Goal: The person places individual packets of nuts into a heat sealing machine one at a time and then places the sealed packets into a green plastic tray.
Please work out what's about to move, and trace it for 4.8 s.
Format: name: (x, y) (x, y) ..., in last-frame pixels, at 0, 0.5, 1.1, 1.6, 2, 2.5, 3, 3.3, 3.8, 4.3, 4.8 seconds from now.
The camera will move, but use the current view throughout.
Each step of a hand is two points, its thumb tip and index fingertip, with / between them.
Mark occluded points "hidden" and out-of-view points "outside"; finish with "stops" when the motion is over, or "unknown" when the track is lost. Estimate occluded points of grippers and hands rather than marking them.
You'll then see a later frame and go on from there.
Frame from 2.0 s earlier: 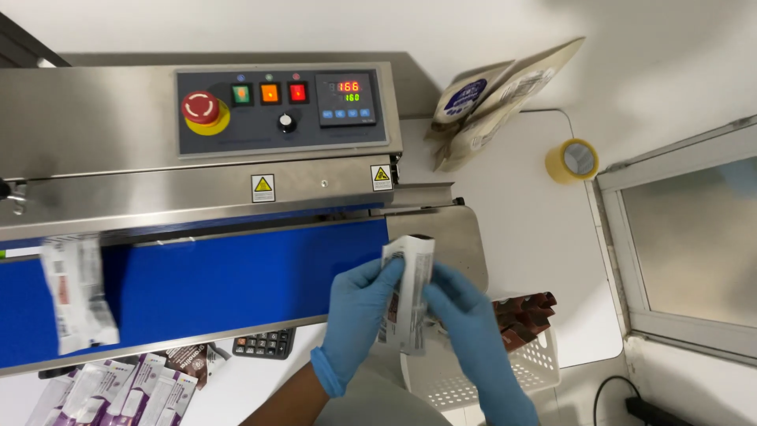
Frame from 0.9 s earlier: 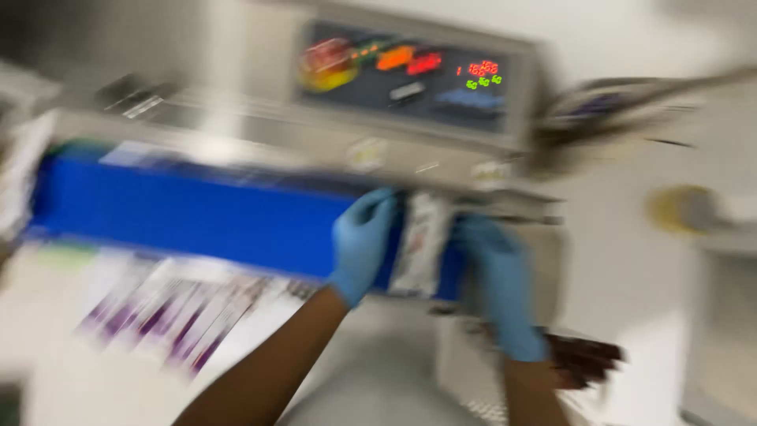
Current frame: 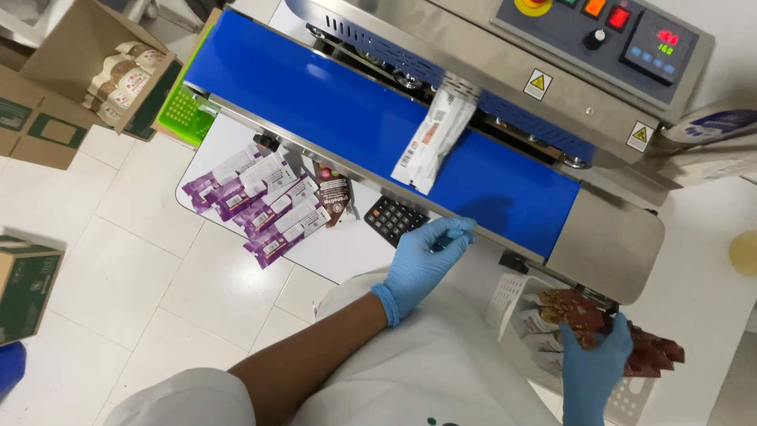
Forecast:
white and brown nut packet: hidden (554, 327) (652, 367) hidden outside outside outside outside outside stops
white and brown nut packet: hidden hidden hidden hidden hidden hidden hidden hidden (647, 326) (752, 334) (679, 256)
left hand: (464, 237)/(473, 223) (473, 245)/(482, 232) (584, 343)/(610, 275) (631, 264)/(613, 222) (654, 223)/(652, 221) (623, 219)/(624, 219) (611, 182)/(603, 191) (562, 153)/(557, 156) (457, 183)/(463, 174) (635, 341)/(655, 272) (664, 276)/(674, 242)
right hand: (566, 325)/(599, 308) (566, 330)/(574, 323) (633, 338)/(637, 322) (578, 278)/(570, 264) (599, 260)/(632, 231) (630, 245)/(622, 229) (631, 184)/(621, 190) (594, 162)/(587, 166) (638, 322)/(641, 318) (732, 346)/outside (621, 298)/(622, 259)

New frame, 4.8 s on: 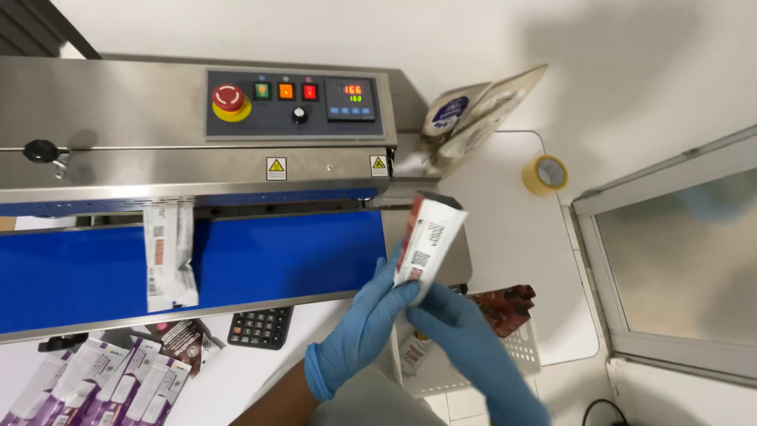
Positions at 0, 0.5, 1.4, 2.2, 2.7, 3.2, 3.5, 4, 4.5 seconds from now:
white and brown nut packet: (423, 254) (401, 206) (394, 136) (59, 267) stops
white and brown nut packet: hidden hidden hidden (431, 315) (430, 336) (445, 375) (423, 298) (413, 285) (398, 296)
left hand: (414, 281)/(418, 243) (416, 251)/(419, 236) (384, 202)/(387, 210) (241, 269)/(238, 253) (349, 301)/(358, 278) (422, 406)/(444, 351) (445, 330)/(435, 301) (434, 325)/(442, 306) (431, 295)/(430, 276)
right hand: (408, 310)/(405, 271) (394, 298)/(387, 287) (403, 198)/(402, 203) (463, 296)/(460, 295) (446, 325)/(450, 328) (492, 399)/(498, 399) (414, 373)/(425, 305) (404, 343)/(389, 309) (402, 322)/(387, 316)

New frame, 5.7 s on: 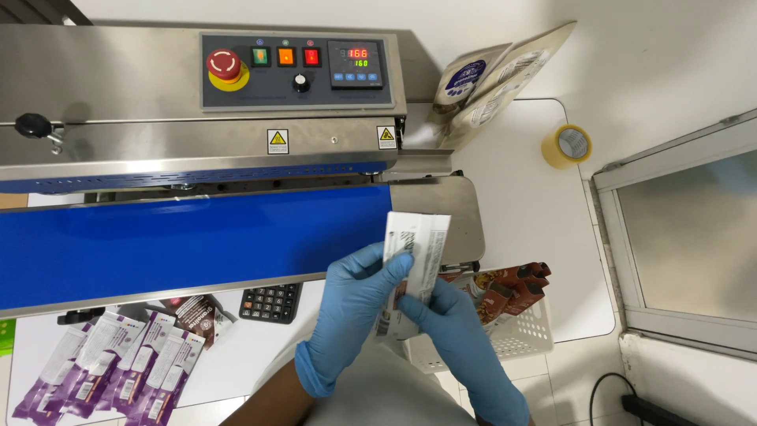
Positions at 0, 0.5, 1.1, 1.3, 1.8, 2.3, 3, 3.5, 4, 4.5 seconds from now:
white and brown nut packet: (412, 275) (418, 267) (416, 220) (407, 209) (350, 214) (350, 214) (350, 214) (350, 214) hidden hidden
white and brown nut packet: hidden hidden hidden hidden hidden hidden (425, 289) (421, 304) (425, 306) (411, 251)
left hand: (409, 262)/(412, 238) (406, 256)/(411, 242) (409, 186)/(411, 192) (399, 175)/(400, 182) (303, 184)/(304, 184) (288, 248)/(293, 237) (350, 279)/(362, 263) (361, 283)/(374, 273) (351, 284)/(364, 272) (412, 268)/(423, 236)
right hand: (402, 300)/(397, 276) (436, 265)/(429, 250) (428, 189)/(428, 194) (420, 183)/(419, 188) (404, 190)/(398, 187) (462, 285)/(471, 275) (447, 288)/(445, 286) (432, 293)/(442, 285) (431, 301)/(429, 304) (419, 305)/(423, 291)

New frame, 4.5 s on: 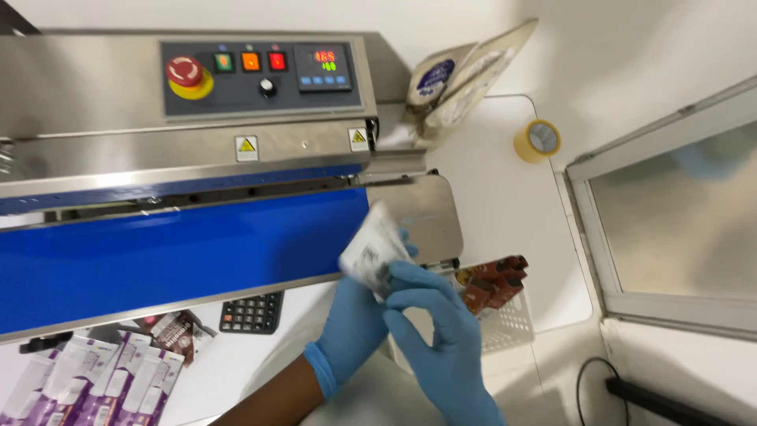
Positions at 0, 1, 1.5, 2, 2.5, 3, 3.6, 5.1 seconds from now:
white and brown nut packet: (378, 256) (394, 151) (346, 136) (45, 260) (45, 260) (45, 260) (45, 260) hidden
white and brown nut packet: hidden hidden hidden (466, 222) (446, 271) (381, 272) (397, 263) outside
left hand: (390, 271)/(399, 238) (389, 191)/(394, 196) (330, 182)/(332, 190) (213, 259)/(214, 246) (405, 314)/(397, 253) (405, 285)/(381, 237) (409, 246)/(412, 226) (244, 215)/(243, 208)
right hand: (397, 307)/(400, 293) (410, 192)/(406, 196) (353, 177)/(353, 179) (475, 257)/(472, 249) (469, 302)/(468, 293) (380, 334)/(388, 273) (390, 294)/(382, 266) (412, 208)/(407, 204)

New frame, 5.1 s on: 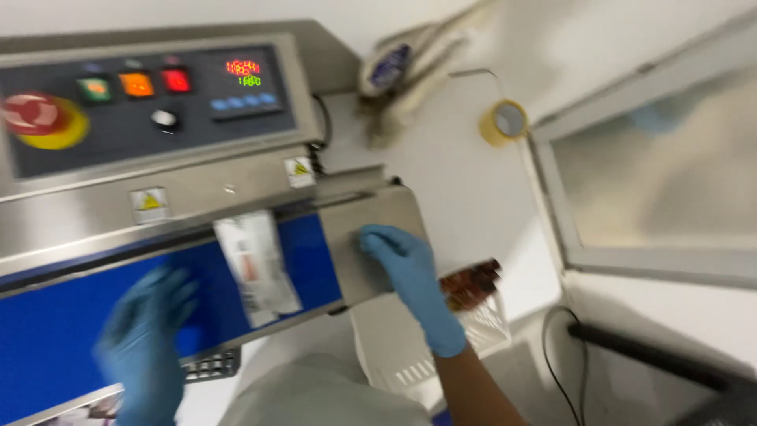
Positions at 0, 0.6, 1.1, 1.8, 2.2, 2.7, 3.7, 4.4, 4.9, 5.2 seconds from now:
white and brown nut packet: hidden (447, 329) outside (352, 401) (335, 385) (355, 314) (289, 255) (169, 300) stops
white and brown nut packet: hidden hidden hidden hidden hidden hidden hidden (437, 298) (401, 363) (365, 344)
left hand: (163, 282)/(162, 271) (269, 336)/(276, 314) (400, 398)/(403, 359) outside/(318, 309) (344, 375)/(351, 303) (343, 279)/(349, 268) (244, 221)/(246, 220) (224, 337)/(238, 318) (399, 403)/(400, 350) (391, 423)/(374, 347)
right hand: (371, 239)/(364, 232) (466, 325)/(460, 324) outside/(464, 409) (355, 382)/(357, 334) (339, 375)/(340, 320) (381, 289)/(372, 265) (316, 213)/(313, 209) (455, 296)/(455, 289) outside/(458, 405) (354, 420)/(351, 379)

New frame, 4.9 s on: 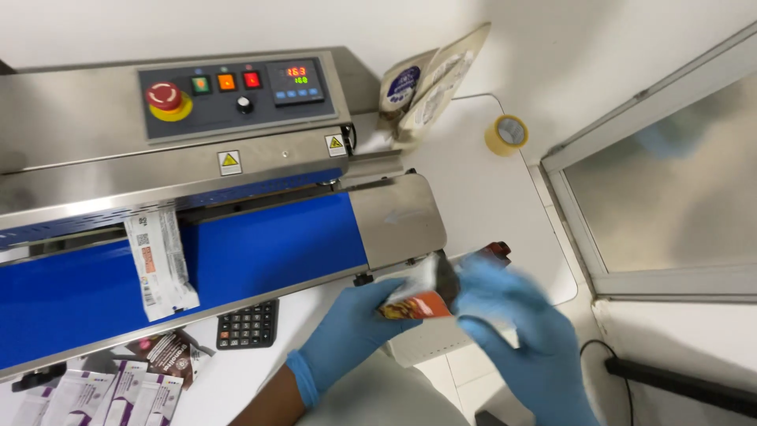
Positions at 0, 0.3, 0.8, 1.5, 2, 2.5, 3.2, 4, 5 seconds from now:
white and brown nut packet: (419, 293) (389, 269) (397, 245) (380, 263) (383, 224) (342, 228) (256, 240) stops
white and brown nut packet: hidden hidden hidden (482, 268) (482, 268) (482, 268) (480, 270) (399, 283) (359, 248)
left hand: (417, 320)/(418, 280) (410, 310)/(396, 262) (414, 311)/(356, 232) (373, 241)/(375, 225) (367, 193)/(377, 194) (321, 187)/(323, 195) (189, 275)/(197, 274) (412, 307)/(406, 263) (379, 269)/(376, 244)
right hand: (465, 314)/(462, 285) (379, 331)/(377, 304) (386, 294)/(385, 266) (384, 283)/(376, 259) (399, 198)/(391, 197) (345, 187)/(344, 188) (491, 259)/(504, 249) (419, 317)/(427, 260) (366, 291)/(367, 246)

